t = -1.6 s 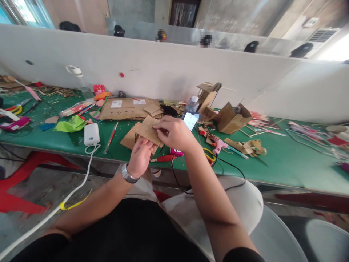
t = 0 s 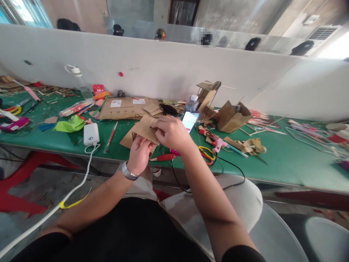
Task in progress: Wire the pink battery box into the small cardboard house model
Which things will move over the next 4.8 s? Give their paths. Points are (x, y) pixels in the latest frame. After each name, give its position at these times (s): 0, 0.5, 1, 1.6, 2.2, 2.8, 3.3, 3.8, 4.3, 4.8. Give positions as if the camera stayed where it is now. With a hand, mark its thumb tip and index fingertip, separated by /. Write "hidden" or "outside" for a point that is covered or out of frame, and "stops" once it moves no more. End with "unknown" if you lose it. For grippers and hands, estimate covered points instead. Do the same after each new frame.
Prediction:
small cardboard house model: (145, 132) (144, 132) (144, 132) (144, 132) (146, 132) (145, 133) (146, 133) (145, 129) (142, 128) (150, 137)
red-handled soldering iron: (163, 157) (163, 157) (163, 157) (163, 157) (163, 157) (163, 157) (163, 157) (161, 157) (159, 157) (177, 123)
left hand: (153, 139)/(149, 136) (153, 139)/(149, 136) (153, 138)/(149, 135) (154, 138)/(151, 136) (155, 139)/(151, 137) (155, 139)/(152, 136) (155, 139)/(153, 136) (149, 131)/(145, 129) (131, 127)/(138, 128) (142, 137)/(150, 136)
right hand: (159, 129)/(152, 130) (159, 129)/(153, 130) (158, 129)/(151, 129) (160, 129)/(153, 130) (160, 129)/(154, 131) (161, 129)/(155, 130) (161, 129)/(155, 131) (155, 152)/(160, 159) (163, 159)/(158, 158) (181, 124)/(169, 117)

